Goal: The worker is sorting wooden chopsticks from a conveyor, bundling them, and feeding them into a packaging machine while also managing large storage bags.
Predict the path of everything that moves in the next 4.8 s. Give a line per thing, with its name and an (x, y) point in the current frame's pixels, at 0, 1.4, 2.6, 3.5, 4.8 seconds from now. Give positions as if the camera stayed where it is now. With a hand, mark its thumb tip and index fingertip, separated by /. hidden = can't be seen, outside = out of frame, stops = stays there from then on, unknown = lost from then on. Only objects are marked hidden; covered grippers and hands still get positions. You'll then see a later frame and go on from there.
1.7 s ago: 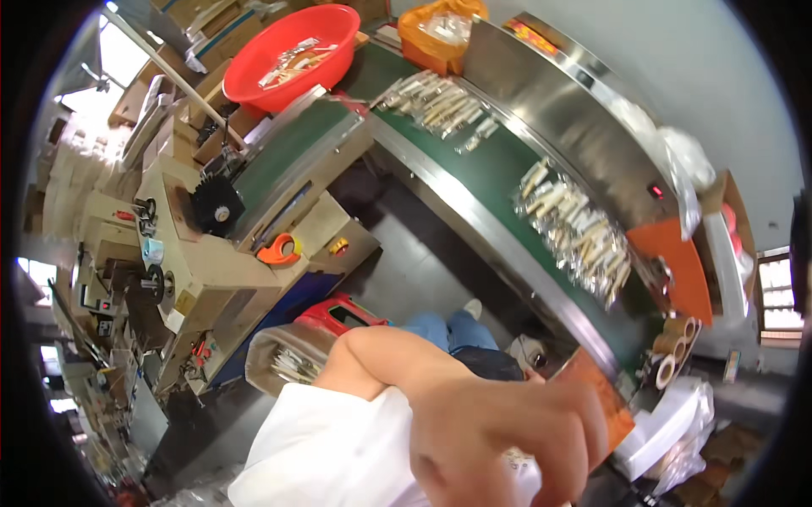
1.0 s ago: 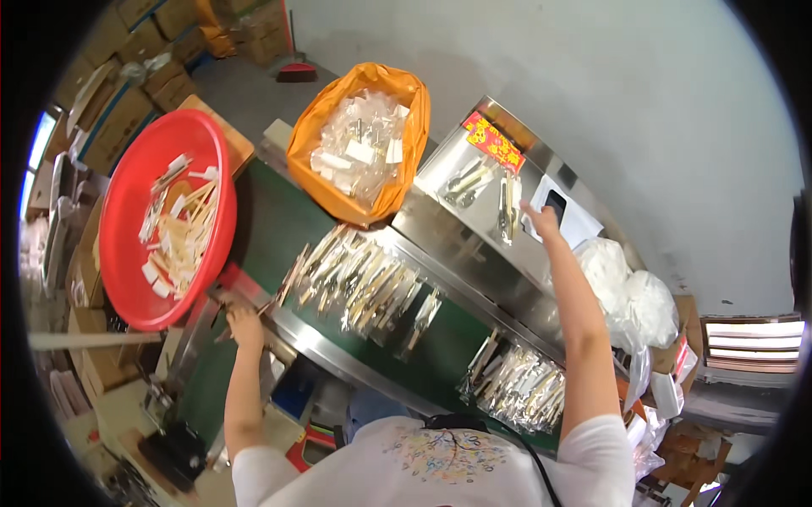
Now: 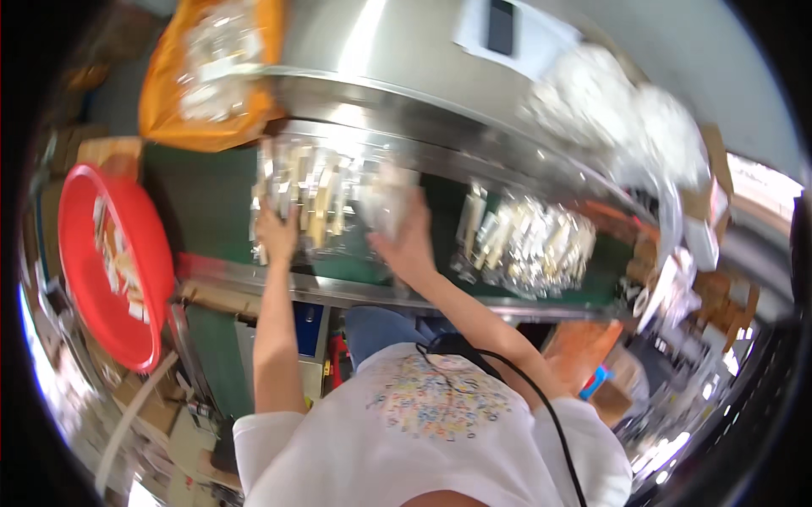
large bunch of wrapped chopstick packets: (533, 243) (537, 222) (365, 448) hidden hidden
large bunch of wrapped chopstick packets: (315, 196) (306, 208) (306, 208) (318, 195) (316, 430)
left hand: (290, 210)/(258, 201) (551, 219)/(516, 205) (378, 442)/(369, 438) (290, 186)/(252, 189) (326, 434)/(318, 426)
right hand: (381, 241)/(424, 197) (561, 219)/(544, 216) (385, 442)/(384, 449) (365, 214)/(401, 183) (309, 421)/(296, 407)

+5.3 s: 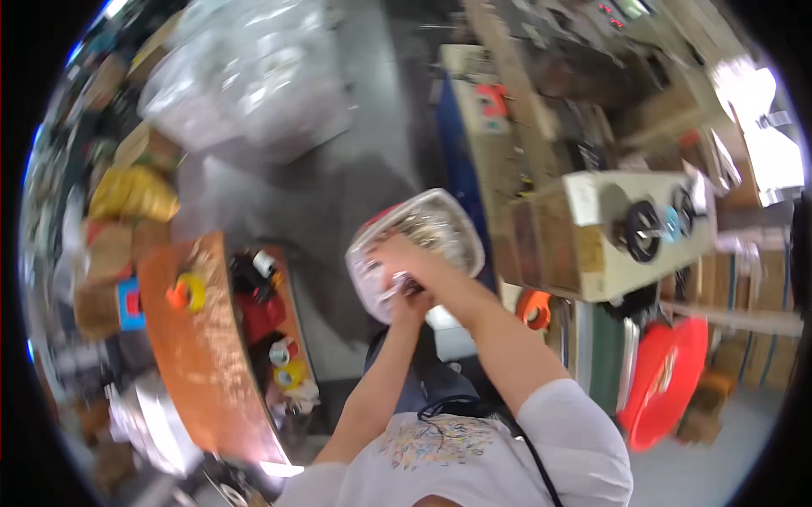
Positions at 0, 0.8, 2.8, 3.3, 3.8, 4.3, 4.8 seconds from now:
bunch of clear plastic wrappers: hidden hidden (637, 421) (649, 365) (659, 385) (677, 357) (667, 353)
left hand: (397, 277)/(405, 274) (649, 387)/(655, 382) (644, 355)/(642, 355) (662, 369)/(657, 365) (677, 362)/(670, 368) (676, 367)/(672, 364) (673, 346)/(670, 346)
right hand: (386, 289)/(363, 255) (654, 392)/(650, 392) (644, 413)/(643, 419) (628, 384)/(627, 383) (655, 393)/(652, 395) (657, 363)/(657, 363) (658, 383)/(658, 381)

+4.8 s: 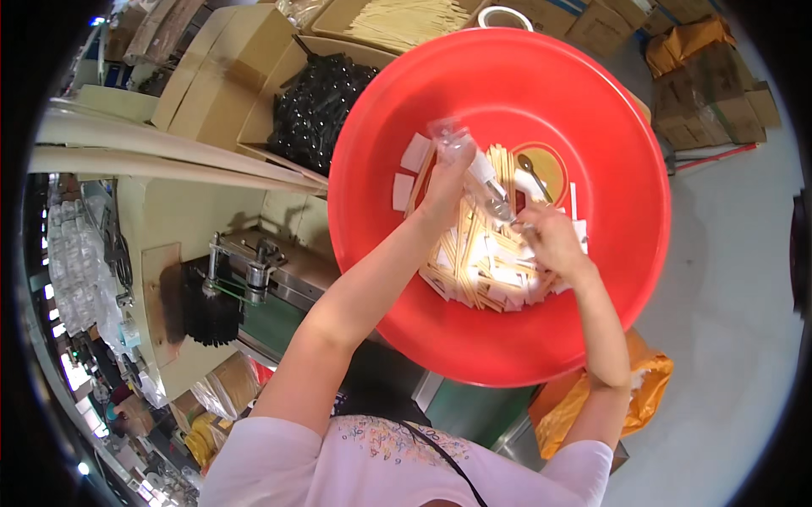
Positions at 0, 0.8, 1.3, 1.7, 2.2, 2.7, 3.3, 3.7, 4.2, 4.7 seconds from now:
bunch of clear plastic wrappers: (472, 171) (468, 233) (469, 247) (435, 186) (623, 298) (617, 388) hidden hidden hidden hidden
black plastic spoon: (532, 172) (532, 172) (532, 172) (532, 172) (532, 172) (532, 172) (532, 172) (532, 172) (552, 160) (333, 155)
pair of black plastic spoons: hidden hidden hidden hidden hidden (489, 199) (489, 199) (460, 156) (384, 95) (289, 138)
left hand: (466, 150)/(472, 150) (462, 176)/(480, 175) (480, 163)/(488, 173) (428, 148)/(435, 151) (620, 350)/(641, 275) (457, 293)/(455, 289) (475, 280)/(471, 269) (467, 168)/(448, 170) (414, 135)/(407, 139) (326, 113)/(358, 118)
right hand: (521, 225)/(522, 219) (507, 288)/(507, 280) (485, 302)/(484, 304) (482, 339)/(480, 339) (578, 314)/(594, 283) (608, 387)/(614, 394) (650, 334)/(659, 327) (509, 207)/(508, 195) (544, 164)/(553, 166) (348, 138)/(349, 134)

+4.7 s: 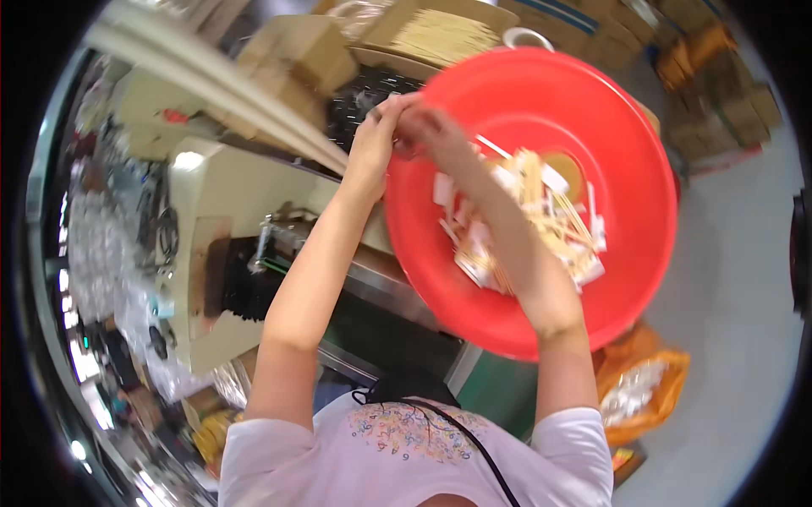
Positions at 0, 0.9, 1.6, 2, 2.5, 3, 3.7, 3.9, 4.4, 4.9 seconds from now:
clear plastic bag of chopstick packets: (232, 383) (232, 383) (232, 383) (240, 372) (227, 379) (210, 442) outside outside (270, 502) (270, 505)
left hand: (399, 103)/(421, 112) (378, 370)/(370, 358) (268, 390)/(278, 381) (259, 377)/(269, 365) (245, 389)/(251, 388) (229, 456)/(230, 448) outside outside (271, 485)/(280, 485) (285, 500)/(286, 501)
right hand: (414, 126)/(412, 125) (368, 361)/(363, 355) (241, 373)/(245, 368) (249, 376)/(223, 365) (224, 359)/(213, 341) (193, 406)/(198, 405) (245, 488)/(246, 486) (248, 500)/(246, 503) (262, 496)/(261, 496) (254, 454)/(247, 445)

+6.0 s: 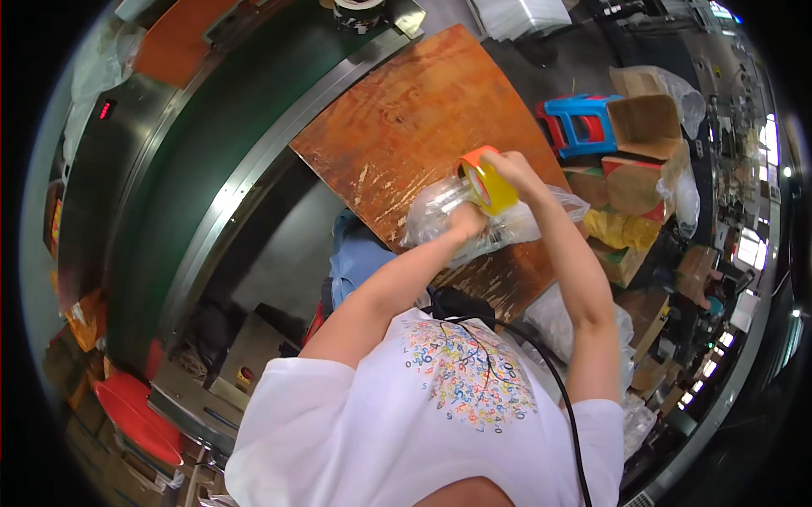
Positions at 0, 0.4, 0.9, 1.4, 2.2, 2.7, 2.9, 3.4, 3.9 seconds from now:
clear plastic bag of chopstick packets: (476, 222) (482, 204) (472, 193) (493, 211) (474, 386) (501, 416) (498, 411) (510, 392) (494, 380)
orange tape dispenser with yellow tape: (487, 180) (546, 326) (496, 300) (497, 293) stops
large translucent storage sack: (558, 330) (558, 330) (558, 330) (558, 330) (558, 330) (558, 330) (558, 330) (558, 330) (509, 397)
left hand: (484, 222)/(478, 224) (476, 205)/(477, 213) (468, 196)/(466, 203) (482, 201)/(472, 169) (524, 383)/(519, 382) (548, 432)/(538, 432) (536, 404)/(529, 401) (502, 368)/(496, 364) (508, 377)/(501, 372)
right hand: (486, 161)/(488, 173) (549, 326)/(552, 323) (489, 297)/(499, 298) (502, 226)/(499, 219) (438, 420)/(437, 407) (464, 438)/(463, 428) (467, 442)/(465, 433) (508, 415)/(503, 409) (492, 395)/(490, 395)

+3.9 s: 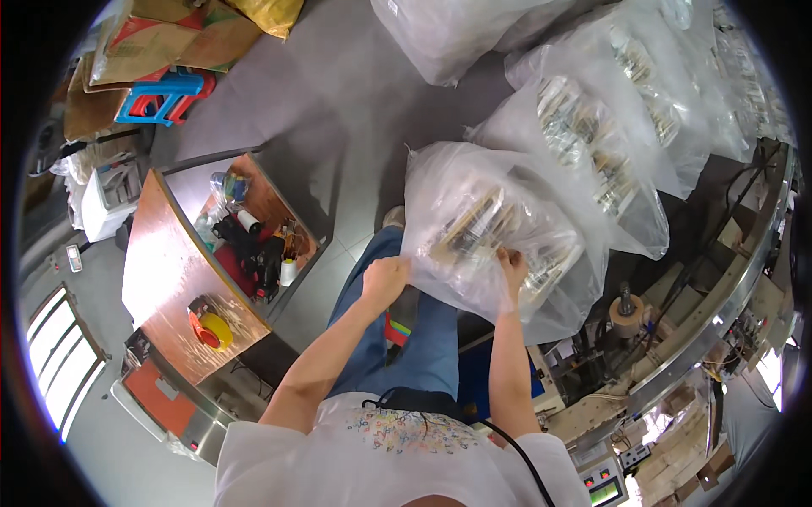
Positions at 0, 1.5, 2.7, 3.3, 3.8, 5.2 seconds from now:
clear plastic bag of chopstick packets: (472, 234) (453, 194) (459, 197) (450, 186) hidden (511, 262)
large translucent storage sack: (501, 241) (476, 206) (572, 282) (600, 309) (604, 330) (576, 393)
left hand: (407, 259)/(398, 265) (458, 229)/(452, 230) (468, 243)/(462, 197) (442, 236)/(466, 212) (464, 234)/(488, 218) (478, 286)/(488, 261)
right hand: (503, 252)/(508, 248) (430, 194)/(431, 170) (538, 284)/(546, 274) (549, 290)/(562, 280) (568, 305)/(576, 303) (475, 389)/(469, 390)

